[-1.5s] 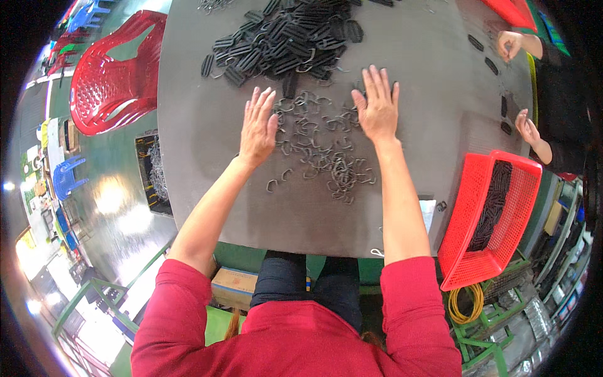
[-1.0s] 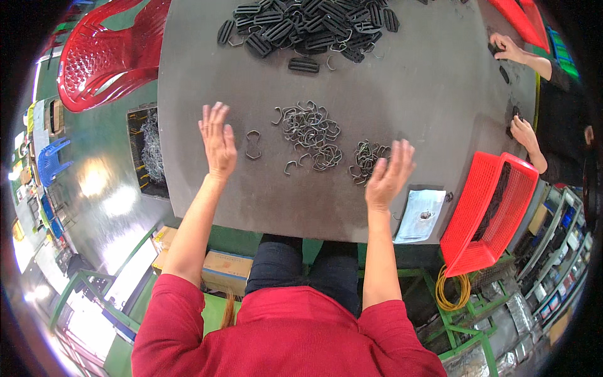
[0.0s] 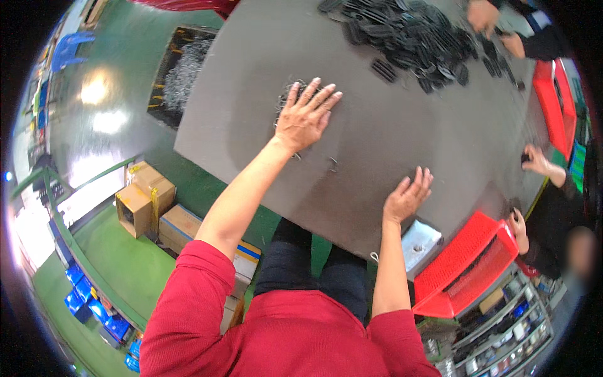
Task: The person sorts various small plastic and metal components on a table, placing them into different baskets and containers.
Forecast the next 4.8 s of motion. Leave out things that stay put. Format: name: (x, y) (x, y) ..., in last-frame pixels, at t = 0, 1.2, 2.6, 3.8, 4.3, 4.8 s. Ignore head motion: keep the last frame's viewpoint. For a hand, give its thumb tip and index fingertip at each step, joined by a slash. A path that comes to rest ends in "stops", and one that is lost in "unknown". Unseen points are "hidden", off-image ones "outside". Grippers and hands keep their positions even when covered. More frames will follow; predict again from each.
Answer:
small pile of metal hooks: (297, 106) (189, 64) hidden hidden hidden hidden
handful of black plastic buckles: hidden hidden (404, 111) (439, 98) (422, 102) (386, 113)
handful of black plastic buckles: hidden hidden (454, 174) (464, 131) (467, 130) (443, 121)
left hand: (326, 113)/(340, 94) (197, 98)/(194, 78) (401, 105)/(402, 102) (448, 119)/(443, 107) (432, 101)/(429, 103) (390, 127)/(391, 109)
right hand: (407, 179)/(421, 168) (413, 175)/(427, 166) (451, 172)/(453, 169) (459, 137)/(467, 137) (464, 126)/(459, 116) (432, 130)/(439, 120)

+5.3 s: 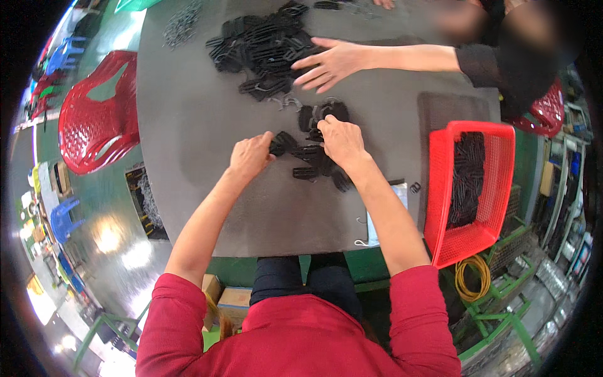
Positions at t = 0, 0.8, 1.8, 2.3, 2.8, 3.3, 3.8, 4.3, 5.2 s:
handful of black plastic buckles: (276, 146) (339, 111) (240, 97) (234, 93) (233, 130) (289, 151) (465, 191) hidden hidden
handful of black plastic buckles: (326, 127) (465, 173) hidden hidden hidden hidden hidden hidden hidden
handful of black plastic buckles: hidden hidden (283, 80) (341, 92) (287, 73) (342, 125) (477, 196) hidden hidden
handful of black plastic buckles: hidden hidden hidden hidden hidden hidden hidden (324, 157) (302, 132)
handful of black plastic buckles: hidden hidden hidden hidden hidden hidden hidden (350, 177) (348, 117)
left hand: (274, 155)/(268, 139) (348, 114)/(339, 103) (247, 101)/(238, 89) (245, 91)/(242, 85) (242, 121)/(245, 121) (288, 154)/(287, 140) (470, 195)/(460, 189) (331, 167)/(325, 148) (306, 139)/(298, 126)
right hand: (324, 136)/(323, 132) (453, 169)/(461, 159) (276, 77)/(288, 71) (331, 77)/(334, 79) (277, 83)/(302, 69) (327, 128)/(332, 122) (474, 189)/(471, 186) (352, 178)/(354, 163) (338, 116)/(341, 116)

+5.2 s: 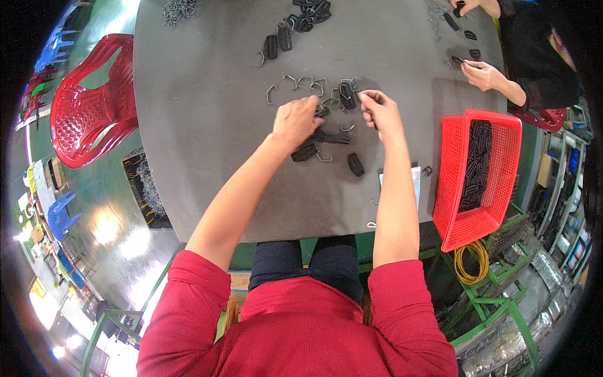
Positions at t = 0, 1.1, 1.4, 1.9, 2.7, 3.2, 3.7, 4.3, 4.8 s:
handful of black plastic buckles: (319, 111) (271, 47) (222, 90) (294, 141) hidden hidden hidden hidden hidden
handful of black plastic buckles: (367, 99) (335, 64) (293, 39) (312, 134) hidden hidden hidden hidden hidden
few black plastic buckles: hidden hidden hidden hidden (358, 157) (338, 144) (409, 159) hidden hidden
handful of black plastic buckles: hidden hidden hidden hidden hidden (305, 14) (305, 14) (313, 15) (266, 45)
left hand: (324, 119)/(315, 106) (276, 54)/(262, 47) (228, 70)/(239, 63) (298, 148)/(283, 139) (476, 156)/(474, 131) (293, 157)/(289, 151) (384, 162)/(386, 143) (312, 9)/outside (268, 40)/(265, 40)
right hand: (358, 97)/(360, 98) (324, 52)/(321, 54) (281, 46)/(300, 41) (312, 137)/(324, 123) (492, 176)/(503, 174) (343, 147)/(346, 141) (400, 150)/(398, 141) (451, 84)/(457, 74) (336, 27)/(342, 14)

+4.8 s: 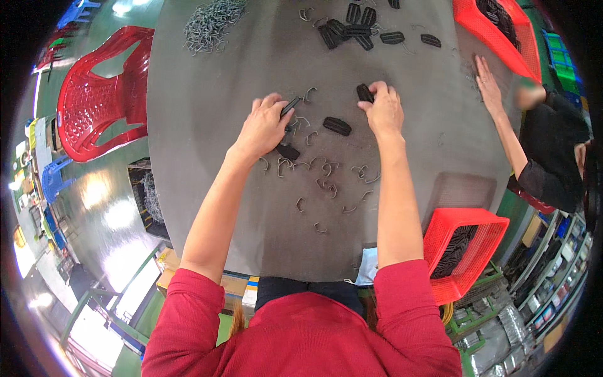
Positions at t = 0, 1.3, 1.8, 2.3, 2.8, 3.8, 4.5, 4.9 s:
handful of black plastic buckles: (287, 111) (253, 149) (283, 159) (289, 46) (330, 49) (382, 36) (381, 77) (467, 255)
handful of black plastic buckles: (365, 94) (328, 142) (361, 28) (351, 29) (398, 67) (436, 48) (431, 73) (462, 264)
left hand: (290, 112)/(287, 106) (259, 152)/(266, 137) (288, 163)/(282, 158) (307, 40)/(303, 48) (345, 56)/(321, 42) (392, 48)/(383, 47) (392, 85)/(380, 78) (467, 267)/(471, 245)
right hand: (362, 102)/(373, 88) (319, 135)/(320, 131) (354, 32)/(362, 23) (340, 19)/(343, 20) (393, 56)/(392, 55) (429, 54)/(431, 42) (433, 85)/(436, 75) (458, 259)/(463, 257)

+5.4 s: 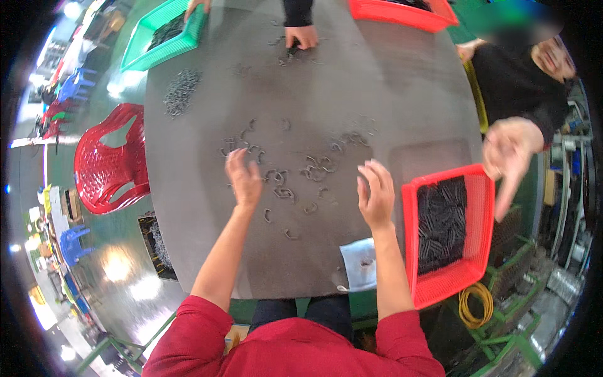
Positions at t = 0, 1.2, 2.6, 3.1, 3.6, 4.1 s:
large pile of metal hooks: (181, 91) (224, 75) (253, 166) (253, 166) (247, 188) (241, 198)
left hand: (255, 164)/(248, 150) (216, 67)/(225, 57) (184, 107)/(179, 97) (196, 149)/(203, 134) (238, 174)/(246, 155) (230, 195)/(228, 182)
right hand: (368, 176)/(373, 165) (327, 18)/(330, 11) (324, 53)/(328, 40) (328, 134)/(326, 118) (254, 172)/(253, 154) (243, 194)/(246, 175)

